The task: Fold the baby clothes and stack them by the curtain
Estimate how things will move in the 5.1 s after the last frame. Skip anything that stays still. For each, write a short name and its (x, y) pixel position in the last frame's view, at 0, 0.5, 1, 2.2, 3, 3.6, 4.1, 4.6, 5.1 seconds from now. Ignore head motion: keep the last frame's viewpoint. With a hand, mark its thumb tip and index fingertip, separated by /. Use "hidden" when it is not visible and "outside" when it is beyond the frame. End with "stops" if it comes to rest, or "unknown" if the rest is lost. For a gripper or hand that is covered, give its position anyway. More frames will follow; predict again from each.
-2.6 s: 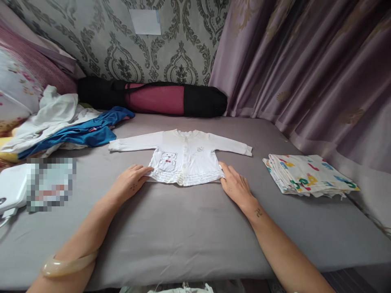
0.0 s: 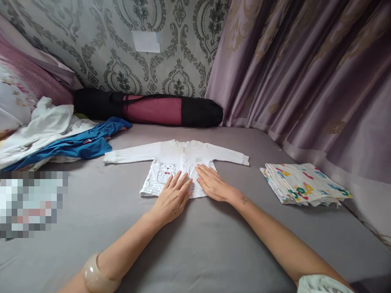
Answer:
left hand: (189, 192)/(192, 181) (190, 195)/(193, 182) (186, 189)/(186, 177) (169, 180)/(170, 172) (149, 177)/(145, 181) (148, 184)/(143, 188) (138, 170)/(135, 177) (159, 172)/(161, 169) (177, 172)/(183, 169)
right hand: (197, 179)/(193, 171) (193, 166)/(195, 157) (186, 161)/(189, 155) (191, 159)/(191, 150) (186, 182)/(184, 190) (152, 169)/(159, 159) (145, 182)/(153, 168) (166, 202)/(167, 183) (183, 192)/(180, 185)

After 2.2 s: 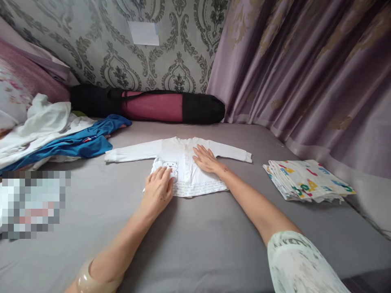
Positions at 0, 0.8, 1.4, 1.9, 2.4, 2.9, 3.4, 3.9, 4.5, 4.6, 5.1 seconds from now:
left hand: (172, 179)/(173, 170) (152, 176)/(148, 180) (151, 183)/(146, 187) (140, 169)/(138, 175) (162, 171)/(164, 167) (180, 171)/(186, 167) (197, 176)/(194, 164) (200, 175)/(195, 164) (201, 175)/(196, 164) (203, 173)/(196, 166) (207, 152)/(209, 147)
right hand: (194, 157)/(194, 148) (190, 181)/(187, 188) (155, 168)/(161, 157) (148, 181)/(156, 166) (170, 201)/(171, 181) (187, 191)/(183, 184) (200, 177)/(201, 166) (246, 152)/(248, 151) (247, 152)/(247, 151) (247, 147)/(245, 147) (248, 129)/(246, 129)

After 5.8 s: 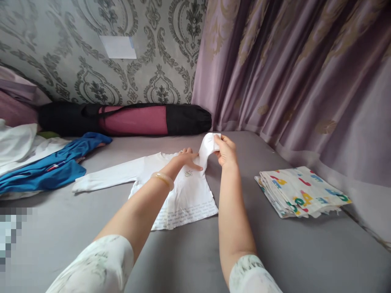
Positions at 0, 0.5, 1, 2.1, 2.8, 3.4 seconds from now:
left hand: (202, 170)/(199, 155) (191, 165)/(190, 152) (160, 156)/(162, 159) (159, 165)/(164, 159) (159, 169)/(164, 159) (162, 166)/(165, 159)
right hand: (215, 135)/(214, 135) (199, 139)/(198, 138) unknown

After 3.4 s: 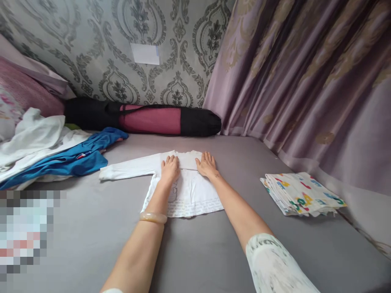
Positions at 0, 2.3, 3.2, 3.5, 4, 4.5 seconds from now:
left hand: (177, 163)/(178, 157) (140, 157)/(142, 154) (119, 169)/(112, 169) (116, 156)/(113, 161) (114, 147)/(109, 149) (145, 136)/(144, 143)
right hand: (197, 159)/(203, 153) (164, 167)/(171, 158) (164, 160)/(164, 158) (158, 162)/(159, 159) (155, 164)/(157, 157) (176, 152)/(172, 153)

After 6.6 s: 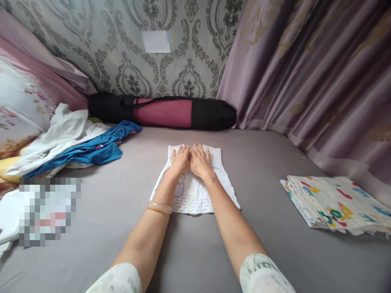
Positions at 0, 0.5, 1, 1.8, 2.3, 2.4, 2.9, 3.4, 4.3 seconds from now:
left hand: (188, 156)/(190, 148) (189, 157)/(190, 151) (187, 156)/(182, 150) (183, 154)/(176, 149) (187, 151)/(184, 149) (191, 154)/(188, 150) (194, 155)/(190, 148) (193, 154)/(189, 146) (181, 158)/(179, 151)
right hand: (191, 157)/(189, 148) (191, 159)/(190, 151) (193, 158)/(195, 151) (193, 157)/(198, 150) (198, 151)/(198, 149) (199, 151)/(201, 146) (199, 154)/(204, 147) (200, 153)/(204, 146) (208, 157)/(211, 152)

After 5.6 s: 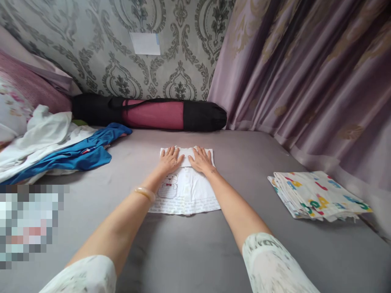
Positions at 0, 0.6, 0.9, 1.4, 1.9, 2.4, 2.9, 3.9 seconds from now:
white long-sleeved baby shirt: (187, 178) (187, 178) (187, 178) (187, 178) (186, 180) (186, 179) (185, 181) (186, 165)
left hand: (183, 156)/(178, 149) (168, 182)/(167, 168) (168, 183)/(168, 169) (154, 189)/(146, 191) (155, 195)/(150, 188) (155, 188)/(151, 189) (143, 202)/(155, 190) (156, 161)/(160, 158)
right hand: (189, 157)/(193, 150) (208, 184)/(205, 171) (207, 185)/(204, 173) (223, 190)/(224, 190) (224, 196)/(224, 193) (224, 196)/(228, 203) (231, 206)/(219, 198) (217, 162)/(215, 159)

